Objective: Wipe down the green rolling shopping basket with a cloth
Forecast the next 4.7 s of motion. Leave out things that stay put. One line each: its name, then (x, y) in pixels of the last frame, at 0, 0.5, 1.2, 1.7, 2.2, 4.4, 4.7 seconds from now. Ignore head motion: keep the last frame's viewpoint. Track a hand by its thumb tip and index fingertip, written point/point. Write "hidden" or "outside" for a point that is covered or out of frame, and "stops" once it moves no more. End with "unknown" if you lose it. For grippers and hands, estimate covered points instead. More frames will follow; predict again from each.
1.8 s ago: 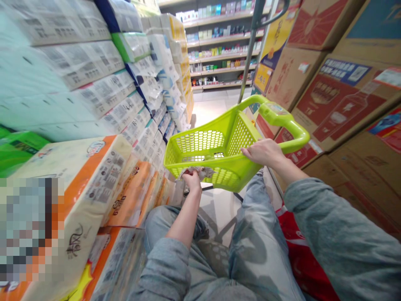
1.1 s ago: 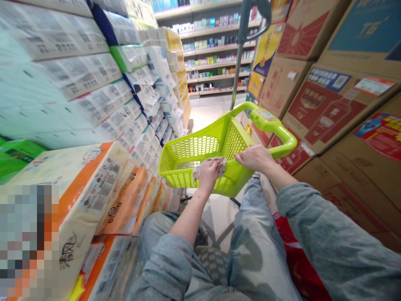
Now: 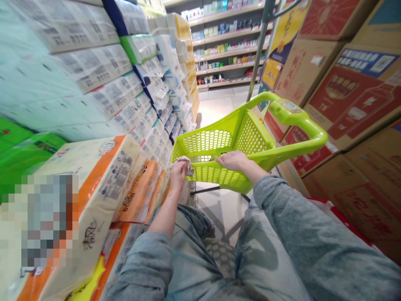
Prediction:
grey patterned cloth: (183, 165) (192, 168) (187, 170) (190, 166) (197, 167) (225, 179) (211, 177)
left hand: (187, 165)/(191, 164) (202, 169)/(205, 167) (196, 167)/(199, 166) (201, 164)/(204, 164) (201, 162)/(203, 164) (222, 175)/(223, 172) unknown
right hand: (214, 160)/(222, 164) (216, 162)/(224, 164) (218, 161)/(222, 164) (224, 161)/(234, 163) (222, 162)/(233, 163) stops

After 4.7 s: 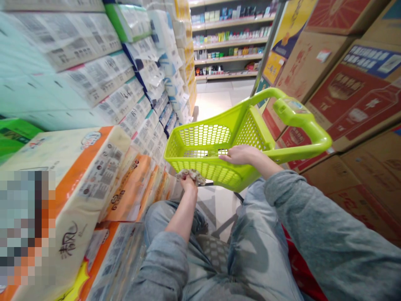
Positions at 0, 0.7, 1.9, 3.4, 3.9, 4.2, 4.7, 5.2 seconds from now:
grey patterned cloth: (208, 174) (175, 168) (174, 166) (177, 176) (196, 185) (213, 187) (198, 177) (205, 188)
right hand: (218, 159)/(230, 161) (219, 159)/(232, 162) (229, 159)/(242, 160) (211, 154)/(221, 160) (215, 154)/(221, 163) (223, 156)/(229, 165) (224, 156)/(231, 164) (217, 169)/(218, 181)

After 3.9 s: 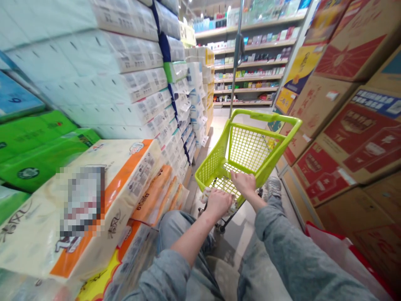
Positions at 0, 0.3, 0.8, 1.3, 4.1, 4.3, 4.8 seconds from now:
grey patterned cloth: (212, 197) (228, 202) (214, 189) (220, 201) (218, 198) stops
left hand: (231, 195)/(228, 201) (242, 200)/(237, 203) (222, 192)/(220, 193) (227, 193)/(224, 198) (219, 195)/(212, 190) (216, 196)/(215, 191) (216, 195)/(217, 194)
right hand: (232, 170)/(236, 180) (239, 173)/(244, 183) (240, 173)/(246, 182) (233, 184)/(232, 197) (224, 189)/(235, 195) stops

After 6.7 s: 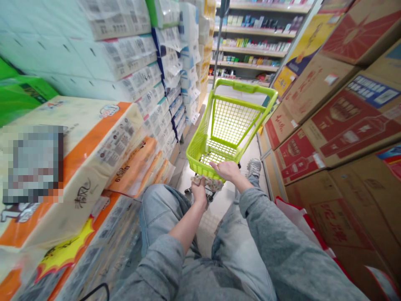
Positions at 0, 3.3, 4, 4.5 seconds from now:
grey patterned cloth: (207, 183) (199, 180) (196, 175) hidden
left hand: (205, 177)/(202, 176) (196, 174)/(194, 175) (198, 169)/(195, 169) unknown

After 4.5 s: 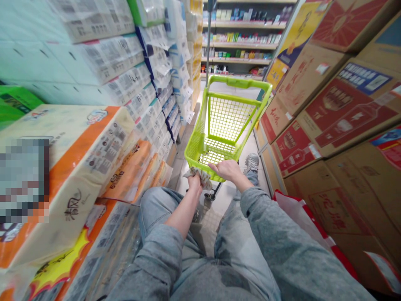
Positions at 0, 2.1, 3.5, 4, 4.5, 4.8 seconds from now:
grey patterned cloth: hidden (210, 181) hidden hidden (201, 188) (201, 181)

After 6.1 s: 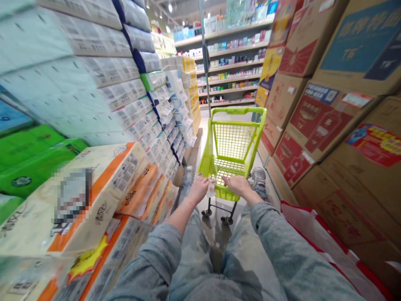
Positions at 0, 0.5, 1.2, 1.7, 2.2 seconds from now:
green rolling shopping basket: (231, 155) (229, 154) (215, 157) (212, 159) (211, 159)
grey patterned cloth: (209, 185) (210, 185) (213, 196) (193, 175) (196, 184)
left hand: (211, 186)/(214, 185) (210, 186)/(212, 183) (214, 195)/(217, 192) (186, 180)/(187, 173) (202, 186)/(204, 181)
right hand: (222, 177)/(228, 186) (225, 179)/(236, 186) (224, 175)/(229, 187) stops

